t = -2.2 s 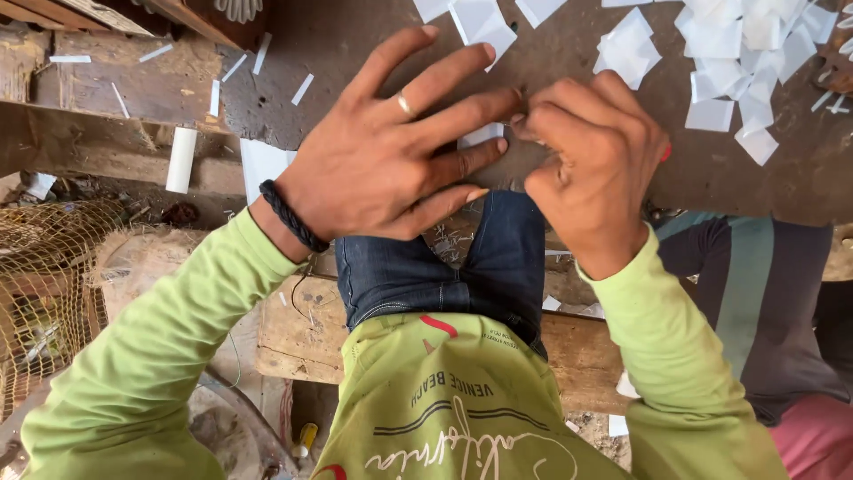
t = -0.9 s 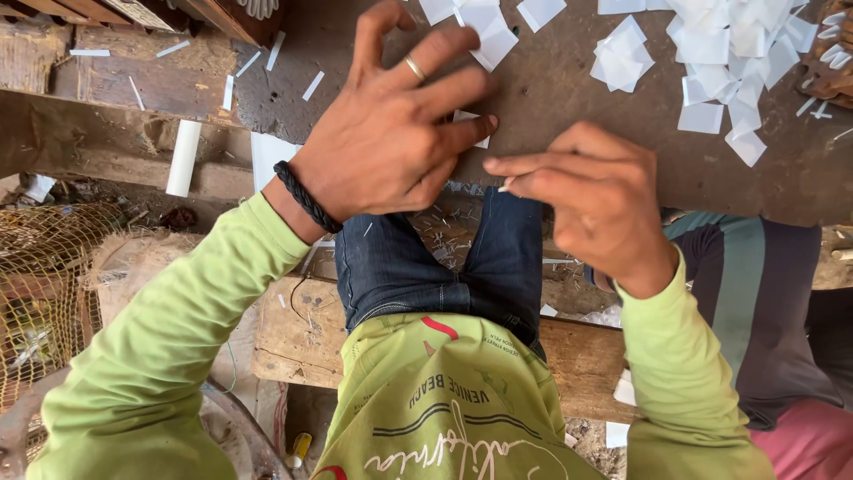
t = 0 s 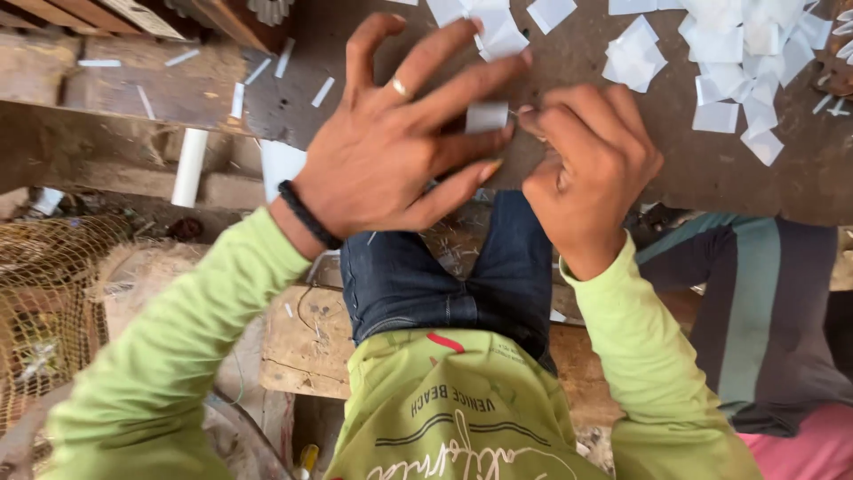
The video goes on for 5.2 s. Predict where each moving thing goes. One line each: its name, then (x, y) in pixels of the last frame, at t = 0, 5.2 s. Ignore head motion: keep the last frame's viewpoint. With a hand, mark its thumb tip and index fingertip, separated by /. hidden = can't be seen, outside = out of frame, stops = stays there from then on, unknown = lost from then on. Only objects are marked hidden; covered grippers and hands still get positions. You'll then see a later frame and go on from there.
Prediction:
right hand: (558, 131)/(535, 123) (543, 111)/(546, 106)

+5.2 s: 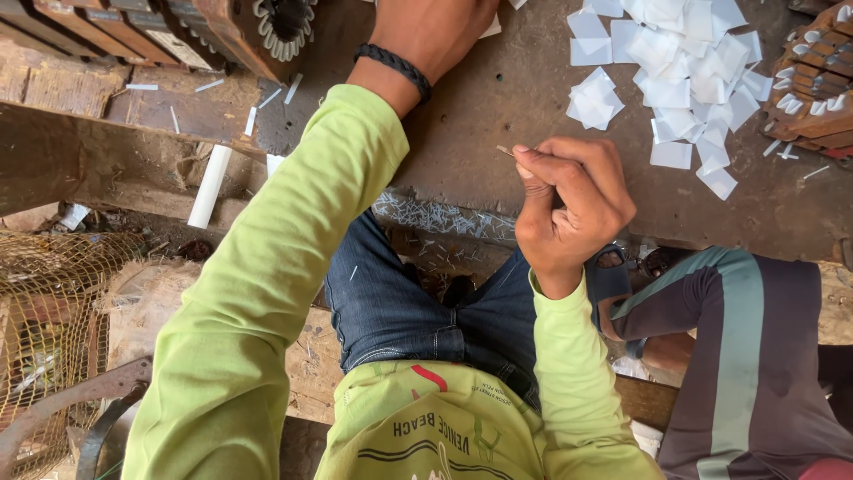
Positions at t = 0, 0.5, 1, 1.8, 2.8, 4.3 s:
thin red-handled creasing tool: (509, 152) (605, 201) (552, 220) (557, 170) (523, 179) (587, 216)
small white insulation square: hidden hidden (510, 166) (500, 161) (493, 173) (496, 182)
right hand: (521, 153)/(522, 150) (607, 197)/(619, 200) (579, 217)/(567, 214) (567, 173)/(546, 175) (569, 173)/(540, 178) (558, 214)/(546, 219)

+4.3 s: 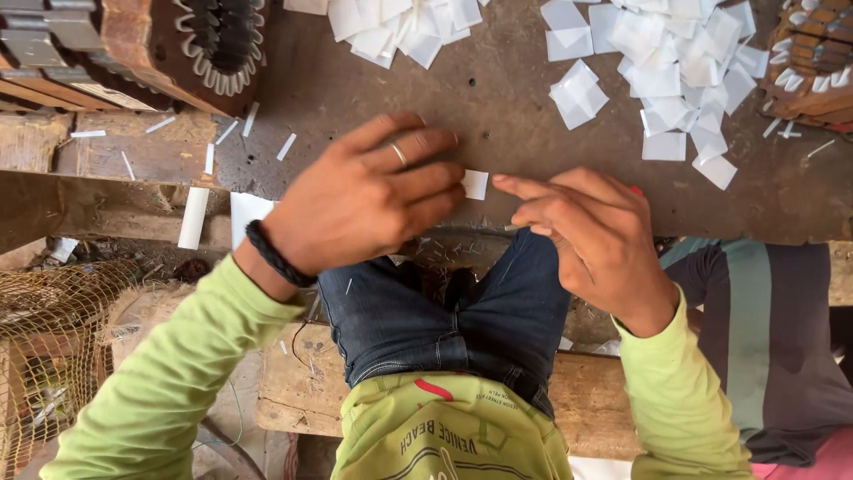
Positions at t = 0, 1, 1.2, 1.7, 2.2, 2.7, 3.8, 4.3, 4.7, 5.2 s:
thin red-handled creasing tool: (573, 211) (561, 193) (553, 197) (549, 176) (498, 148) (559, 188) (561, 178) (564, 184) (515, 209) (560, 221)
small white insulation square: (472, 184) (456, 190) (451, 183) (456, 150) (452, 147) (438, 65) stops
small white insulation square: hidden hidden hidden hidden hidden (544, 127) (465, 177) (477, 175) (473, 179) (467, 183)
left hand: (428, 209)/(454, 190) (419, 203)/(478, 183) (426, 220)/(474, 186) (446, 222)/(458, 188) (463, 198)/(465, 161) (544, 185)/(518, 144) (436, 187)/(475, 168) (464, 249)/(478, 187) (461, 262)/(488, 238) (434, 223)/(450, 196)
right hand: (543, 211)/(530, 218) (516, 188)/(503, 192) (523, 202)/(499, 204) (523, 179)/(503, 168) (532, 169)/(509, 158) (569, 189)/(573, 189) (523, 177)/(505, 174) (531, 192)/(514, 179) (538, 206)/(524, 200) (531, 221)/(520, 223)

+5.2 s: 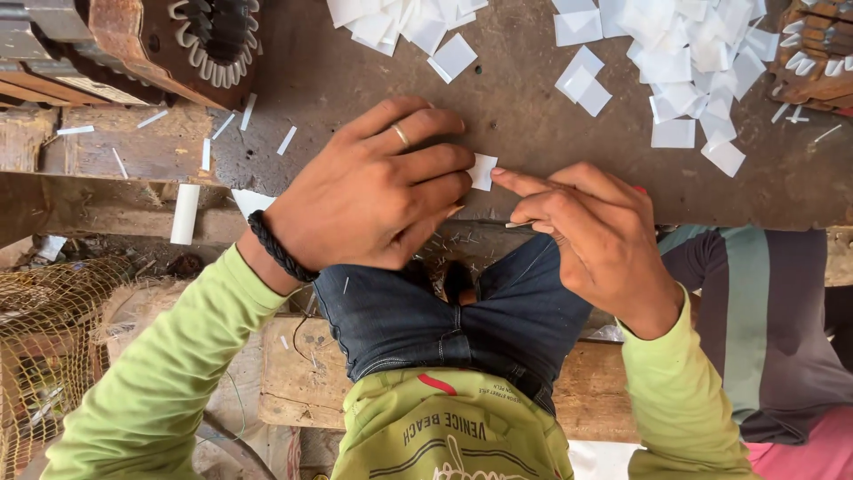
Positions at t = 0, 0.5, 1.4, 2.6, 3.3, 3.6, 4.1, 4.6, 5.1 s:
thin red-handled creasing tool: (573, 209) (536, 178) hidden hidden (522, 204) (559, 192) (488, 182) (481, 173) (524, 180)
small white insulation square: (480, 171) (469, 176) (447, 93) (433, 47) stops
small white insulation square: hidden hidden hidden (469, 177) (458, 161) (461, 162) (448, 164) (449, 151) (446, 151)
small white insulation square: hidden hidden hidden (473, 133) (577, 60) stops
left hand: (444, 213)/(460, 184) (430, 179)/(484, 163) (472, 165)/(460, 102) (463, 216)/(465, 179) (470, 185)/(438, 168) (454, 208)/(445, 173) (419, 180)/(452, 151) (436, 190)/(458, 149) (416, 187)/(465, 141)
right hand: (541, 209)/(531, 211) (534, 179)/(516, 190) (536, 160)/(527, 156) (603, 157)/(559, 129) (554, 183)/(522, 177) (526, 191)/(512, 199) (518, 176)/(497, 185) (532, 167)/(499, 167) (524, 136)/(495, 135)

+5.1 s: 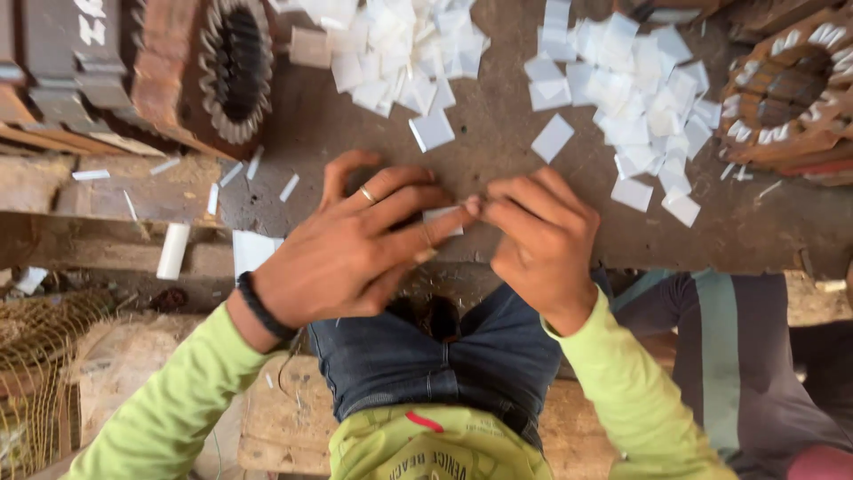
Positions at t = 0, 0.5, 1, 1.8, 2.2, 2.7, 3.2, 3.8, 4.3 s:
thin red-handled creasing tool: (512, 245) (553, 252) (552, 250) (548, 219) (546, 224) (546, 234) (528, 262) (543, 224) (547, 236)
small white insulation square: (444, 220) (464, 237) (470, 221) (459, 227) (478, 153) (503, 56) (503, 56) hidden hidden
small white insulation square: (552, 137) (552, 137) (552, 137) (552, 137) (552, 137) (552, 137) (479, 223) (470, 229) (472, 229)
left hand: (417, 249)/(461, 211) (473, 267)/(452, 231) (461, 267)/(450, 238) (431, 229)/(470, 215) (448, 282)/(470, 235) (530, 198)/(521, 120) (447, 248)/(463, 225) (442, 246)/(486, 223) (474, 288)/(489, 237)
right hand: (512, 207)/(487, 206) (526, 255)/(515, 257) (527, 254)/(513, 258) (515, 218)/(496, 220) (520, 234)/(499, 225) (553, 233)/(559, 234) (546, 251)/(533, 252) (533, 229)/(514, 234) (540, 235)/(519, 232)

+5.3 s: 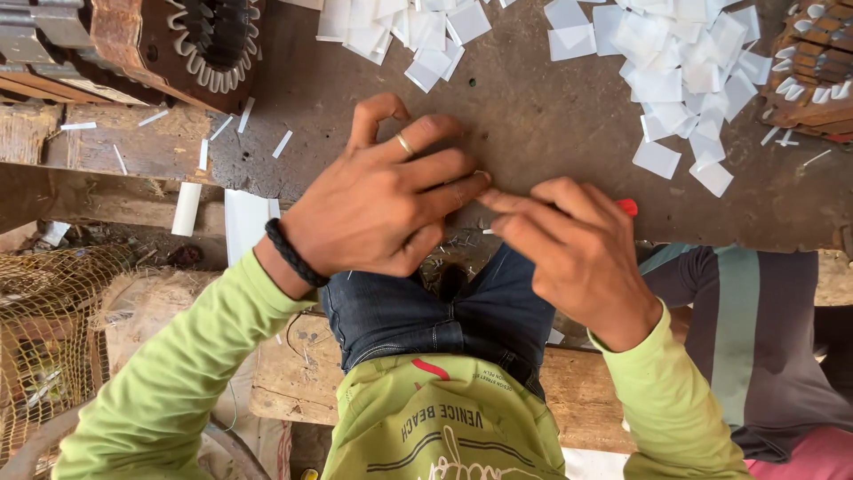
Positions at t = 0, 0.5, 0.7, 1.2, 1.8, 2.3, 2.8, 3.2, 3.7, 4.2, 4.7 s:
thin red-handled creasing tool: (560, 219) (503, 198) (480, 201) (509, 154) (516, 136) (518, 128) (541, 152) (557, 189) (590, 135) (626, 75) (583, 182)
small white insulation square: (467, 186) (465, 187) (461, 187) (424, 74) (436, 85) (436, 85) (436, 85) (436, 85) hidden hidden hidden
bunch of white insulation squares: hidden hidden hidden hidden hidden (637, 23) (637, 23) (629, 25) (567, 87) (592, 40) (592, 40)
small white insulation square: hidden hidden hidden hidden hidden hidden hidden hidden hidden (525, 82) (482, 132)
left hand: (436, 219)/(476, 182) (427, 201)/(471, 176) (440, 230)/(471, 191) (454, 154)/(421, 76) (438, 156)/(406, 42) (452, 122)/(395, 1) (637, 35)/outside (599, 90)/(618, 13) (479, 107)/(493, 39) (497, 103)/(500, 44) (493, 161)/(469, 142)
right hand: (523, 221)/(512, 227) (520, 190)/(507, 196) (529, 202)/(505, 195) (535, 166)/(521, 155) (546, 163)/(526, 142) (550, 153)/(529, 133) (560, 153)/(559, 147) (573, 174)/(573, 172) (581, 157)/(543, 135) (648, 89)/(636, 57) (562, 190)/(540, 182)

